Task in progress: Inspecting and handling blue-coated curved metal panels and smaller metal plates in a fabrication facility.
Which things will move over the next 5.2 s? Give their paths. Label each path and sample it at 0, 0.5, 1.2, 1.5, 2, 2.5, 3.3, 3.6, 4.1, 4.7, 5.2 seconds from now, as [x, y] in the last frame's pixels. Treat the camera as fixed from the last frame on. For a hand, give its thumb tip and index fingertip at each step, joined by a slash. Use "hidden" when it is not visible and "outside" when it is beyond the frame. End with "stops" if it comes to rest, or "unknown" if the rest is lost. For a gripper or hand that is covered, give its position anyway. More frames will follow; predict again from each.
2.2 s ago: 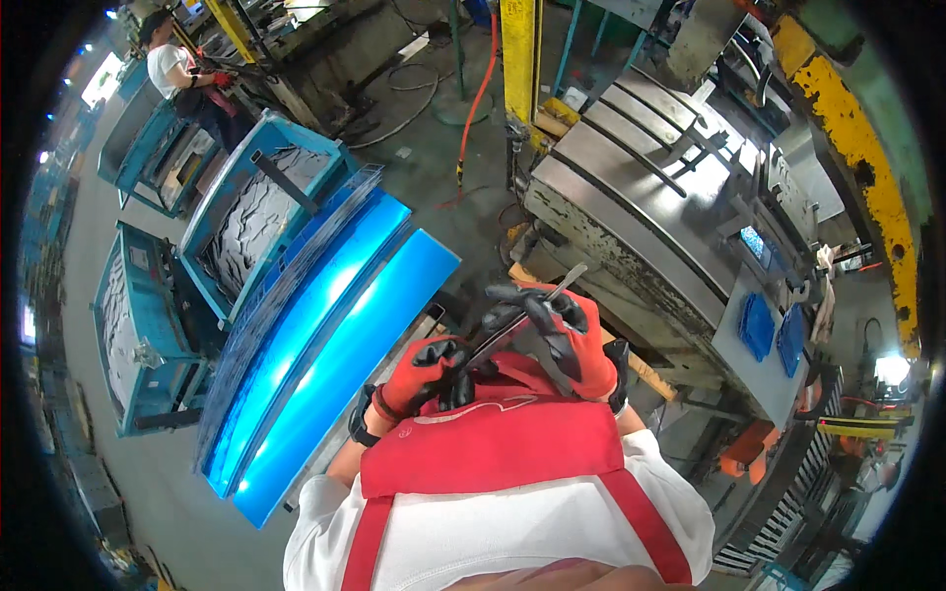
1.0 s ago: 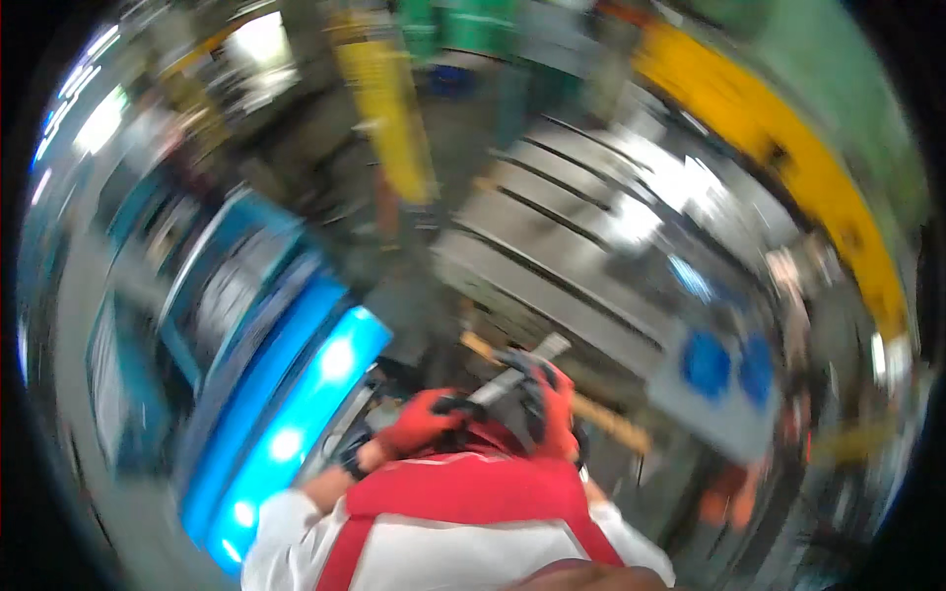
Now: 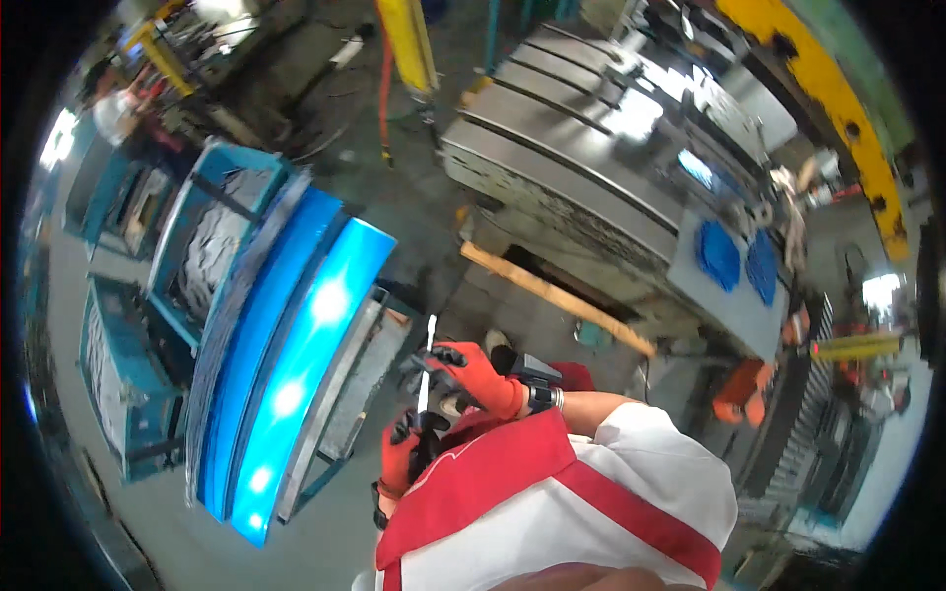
long metal tweezers: [426, 377] [475, 376] [413, 441] [349, 497] [381, 577] outside outside outside outside outside outside
left hand: [417, 437]/[412, 413] [445, 422]/[443, 406] [443, 470]/[433, 458] [391, 507]/[388, 500] [393, 564]/[391, 561] outside outside outside outside outside outside
right hand: [427, 362]/[429, 362] [492, 362]/[486, 357] [399, 432]/[395, 438] [369, 481]/[370, 485] [385, 587]/[393, 580] outside outside outside outside outside outside

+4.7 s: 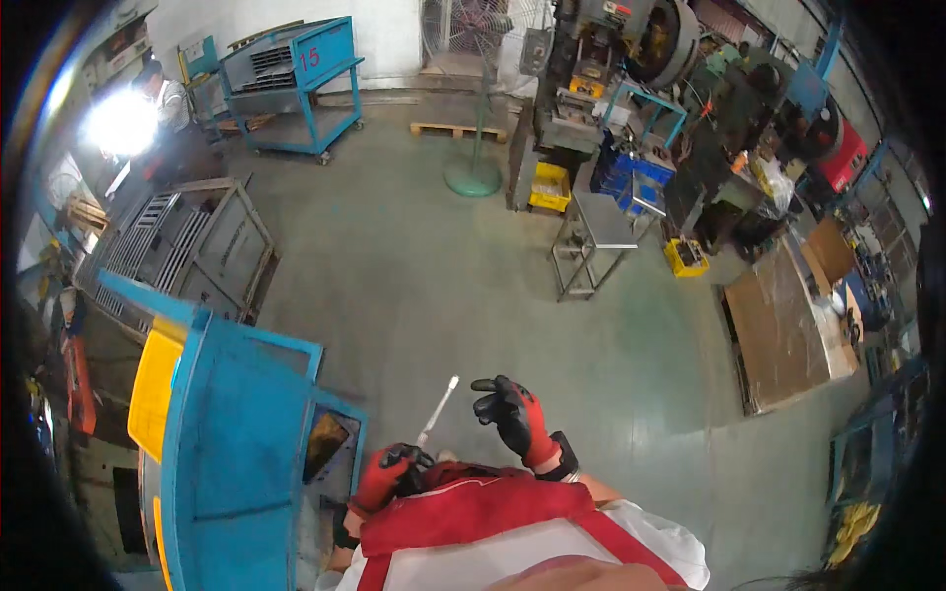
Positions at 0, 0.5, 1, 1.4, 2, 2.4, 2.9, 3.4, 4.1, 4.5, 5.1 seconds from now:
long metal tweezers: [435, 417] [406, 253] [330, 205] [292, 158] [260, 130] [234, 129] [217, 122] [190, 133] [179, 156] [171, 149] [168, 132]
left hand: [413, 459]/[423, 459] [403, 282]/[414, 286] [335, 215]/[345, 219] [292, 163]/[303, 163] [260, 132]/[268, 135] [234, 131]/[237, 133] [219, 123]/[221, 124] [193, 132]/[195, 133] [188, 146]/[186, 154] [180, 141]/[180, 144] [174, 127]/[176, 129]
right hand: [507, 387]/[484, 392] [476, 260]/[464, 271] [382, 188]/[378, 203] [341, 164]/[334, 171] [290, 121]/[288, 125] [249, 116]/[247, 124] [229, 105]/[226, 112] [192, 124]/[192, 131] [130, 177]/[128, 170] [128, 181]/[125, 180] [158, 140]/[158, 146]

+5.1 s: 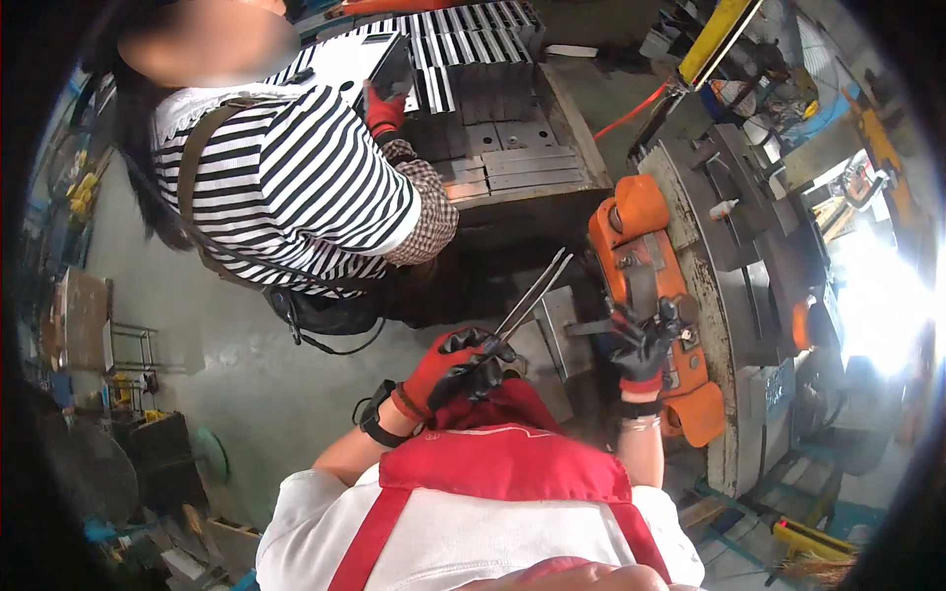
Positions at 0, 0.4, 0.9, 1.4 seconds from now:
long metal tweezers: [517, 315] [508, 316] [486, 267] [484, 262]
small gray metal plate: [594, 328] [610, 373] [599, 381] [600, 378]
left hand: [482, 343]/[504, 355] [473, 336]/[490, 350] [473, 274]/[496, 288] [471, 268]/[492, 281]
right hand: [665, 307]/[638, 293] [636, 381]/[608, 371] [626, 390]/[610, 378] [623, 394]/[616, 377]

